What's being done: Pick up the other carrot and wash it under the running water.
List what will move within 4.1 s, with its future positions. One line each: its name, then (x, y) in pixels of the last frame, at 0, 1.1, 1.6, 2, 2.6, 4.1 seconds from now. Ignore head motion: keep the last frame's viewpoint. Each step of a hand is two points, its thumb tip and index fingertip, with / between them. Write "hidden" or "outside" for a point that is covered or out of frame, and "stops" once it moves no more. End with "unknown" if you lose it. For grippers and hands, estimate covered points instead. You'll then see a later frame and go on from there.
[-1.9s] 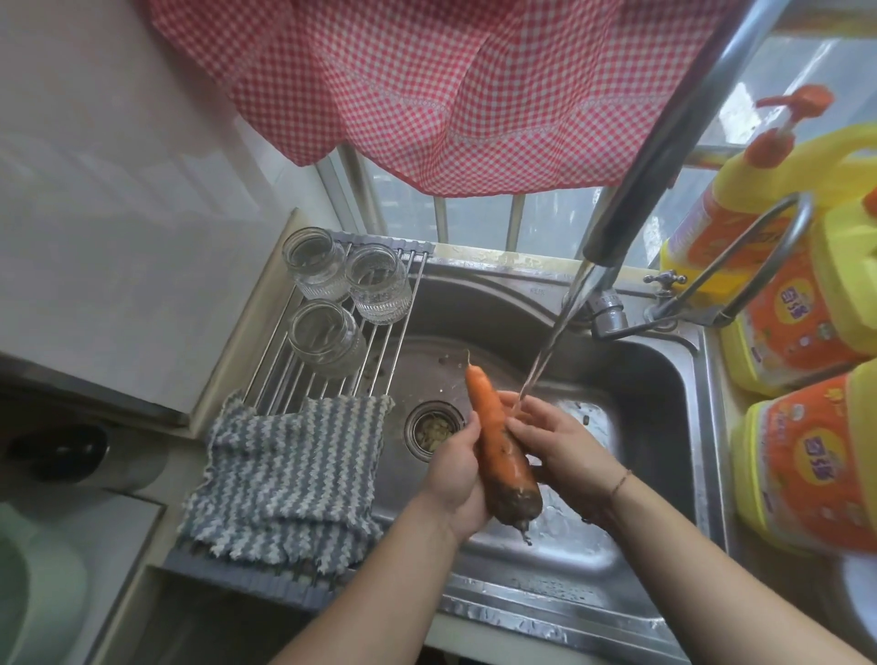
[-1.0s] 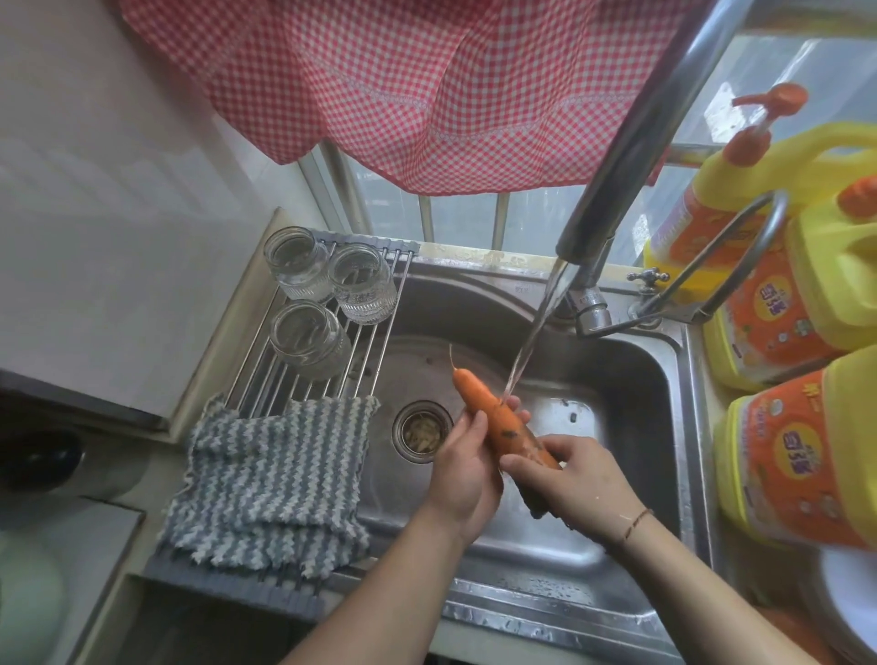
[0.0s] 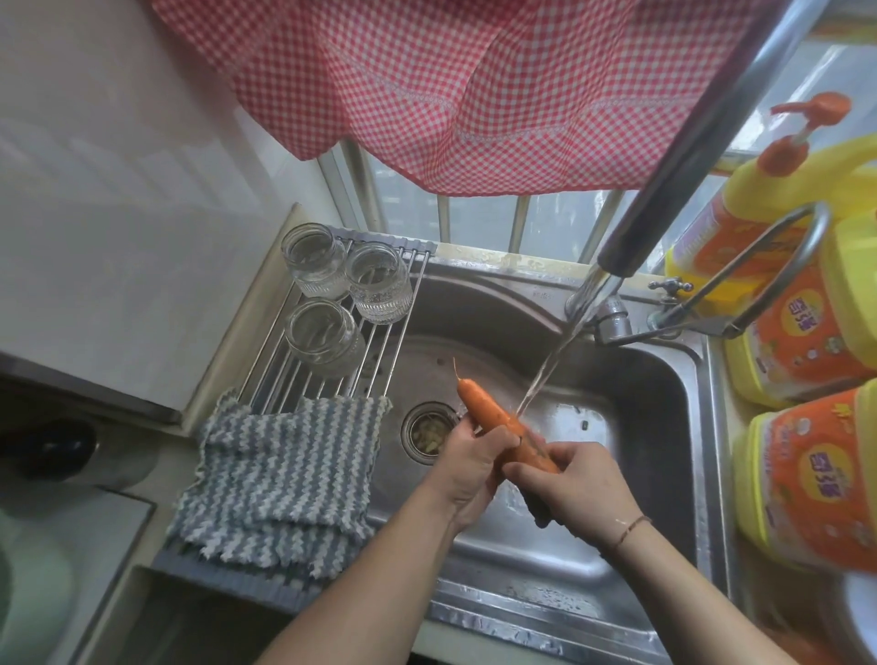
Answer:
left hand: (525, 438)/(519, 415) (517, 425)/(519, 421) (513, 429)/(519, 418) (507, 437)/(515, 419) (516, 439)/(522, 421) (517, 429)/(527, 424)
right hand: (507, 468)/(525, 494) (501, 451)/(519, 486) (502, 449)/(522, 484) (501, 457)/(522, 488) (501, 462)/(524, 496) (507, 468)/(524, 485)

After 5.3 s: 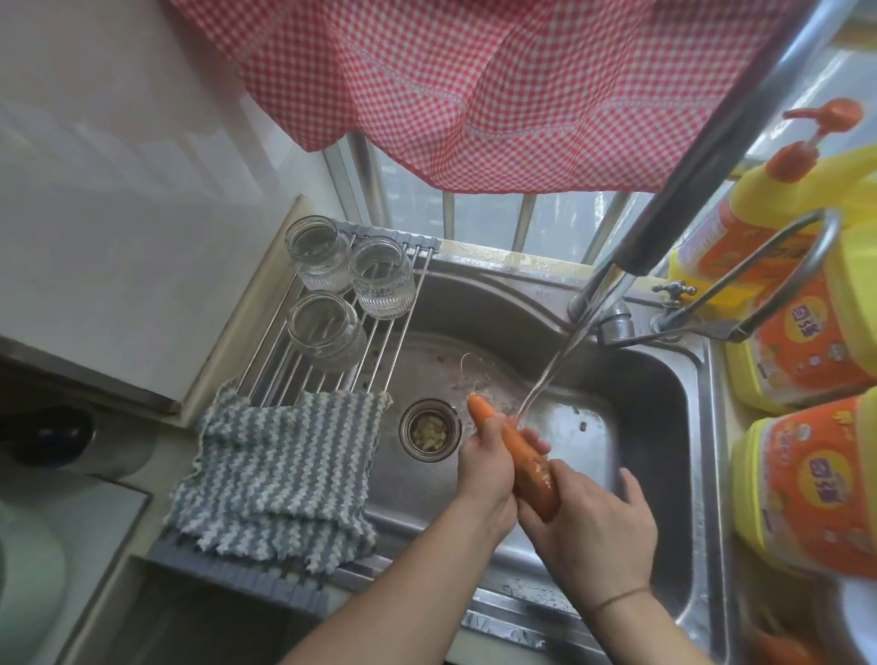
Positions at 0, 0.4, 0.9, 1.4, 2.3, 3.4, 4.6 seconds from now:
orange carrot: (521, 458) (524, 459) (510, 465) (528, 449) (523, 442) (517, 438) (529, 419)
left hand: (501, 411)/(518, 426) (518, 444)/(518, 420) (469, 400)/(495, 423) (527, 413)/(517, 393) (522, 438)/(526, 423) (510, 416)/(524, 422) (530, 421)/(538, 417)
right hand: (521, 487)/(548, 497) (544, 500)/(562, 493) (526, 511)/(543, 485) (517, 491)/(536, 491) (505, 483)/(528, 494) (497, 469)/(515, 479) (524, 443)/(526, 474)

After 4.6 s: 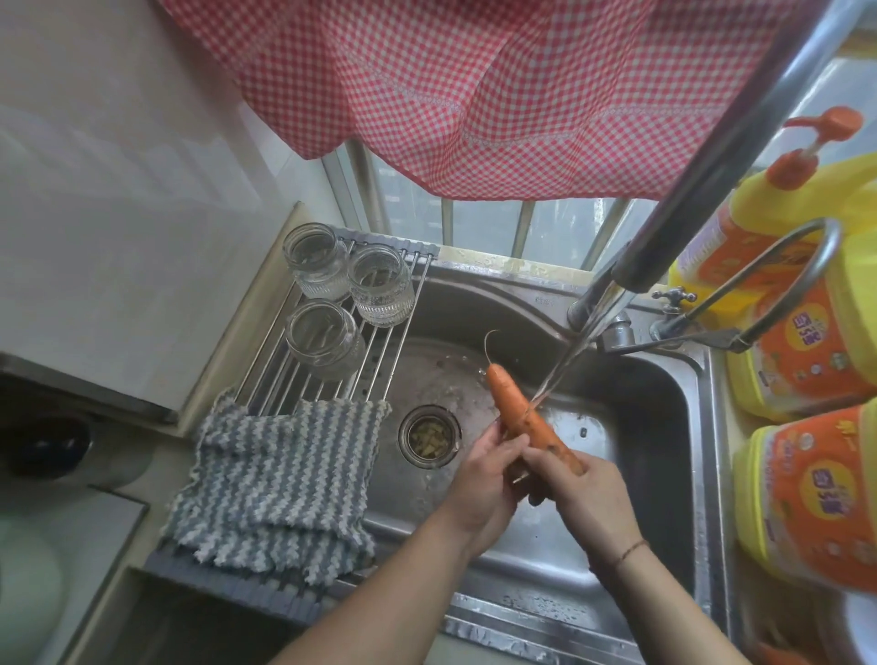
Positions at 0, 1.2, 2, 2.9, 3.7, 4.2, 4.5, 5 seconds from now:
orange carrot: (529, 428) (519, 435) (518, 438) (516, 431) (512, 438) (507, 445) (516, 430) (520, 435)
left hand: (530, 430)/(538, 425) (527, 449)/(539, 453) (513, 420)/(543, 446) (532, 450)/(532, 443) (507, 423)/(542, 450) (504, 415)/(532, 453) (530, 438)/(538, 446) (490, 383)/(539, 433)
right hand: (524, 452)/(526, 484) (511, 463)/(521, 496) (523, 467)/(506, 485) (531, 448)/(512, 476) (519, 464)/(502, 489) (510, 469)/(487, 489) (533, 449)/(506, 463) (513, 468)/(488, 487)

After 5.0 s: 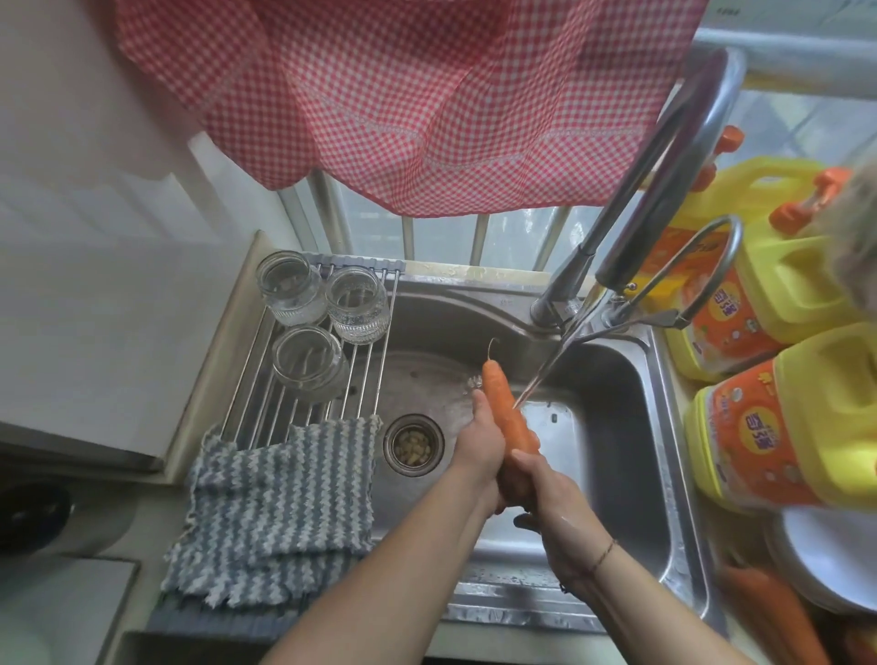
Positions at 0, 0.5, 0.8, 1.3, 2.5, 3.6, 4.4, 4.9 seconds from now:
left hand: (476, 383)/(526, 422) (464, 379)/(511, 397) (466, 390)/(519, 410) (459, 386)/(508, 402) (459, 388)/(512, 405) (486, 375)/(513, 393) (475, 363)/(505, 384) (481, 364)/(509, 385)
right hand: (512, 456)/(489, 478) (516, 428)/(510, 403) (507, 436)/(487, 406) (496, 427)/(479, 403) (496, 423)/(483, 400) (505, 414)/(482, 406) (495, 434)/(473, 414) (506, 430)/(474, 409)

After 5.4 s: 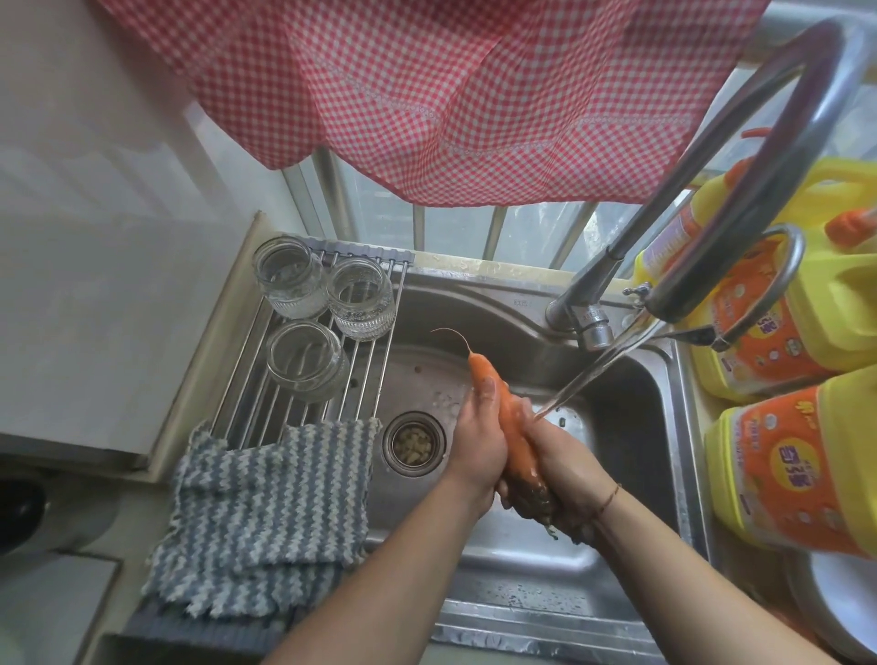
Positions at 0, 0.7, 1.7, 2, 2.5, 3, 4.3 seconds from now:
left hand: (492, 374)/(510, 383) (470, 391)/(502, 398) (472, 382)/(499, 393) (502, 399)/(511, 393) (474, 377)/(527, 393) (483, 392)/(525, 414) (481, 419)/(509, 426)
right hand: (512, 401)/(483, 439) (505, 412)/(498, 455) (497, 455)/(483, 419) (510, 411)/(505, 440) (523, 436)/(506, 447) (503, 450)/(509, 479) (506, 443)/(497, 449)

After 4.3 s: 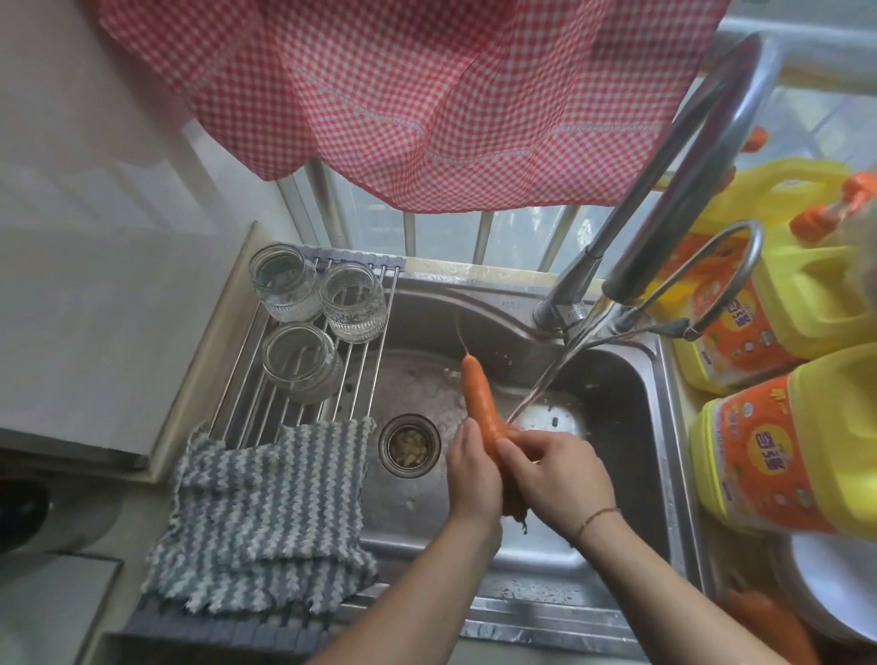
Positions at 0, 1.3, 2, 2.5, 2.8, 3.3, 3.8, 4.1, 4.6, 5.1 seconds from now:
orange carrot: (492, 433) (488, 416) (492, 431) (504, 419) (488, 432) (490, 454) (473, 481) stops
left hand: (471, 414)/(498, 421) (516, 422)/(508, 400) (511, 436)/(521, 433) (518, 407)/(534, 424) (444, 400)/(415, 406) (504, 490)/(493, 470) (477, 501)/(463, 481) (476, 508)/(463, 485) (470, 504)/(452, 481) (476, 505)/(461, 488)
right hand: (494, 436)/(486, 442) (491, 450)/(516, 431) (488, 469)/(519, 456) (497, 448)/(529, 437) (502, 455)/(522, 418) (504, 436)/(508, 401) (490, 422)/(489, 432) (505, 424)/(485, 448) (491, 446)/(471, 430) (497, 446)/(482, 437)

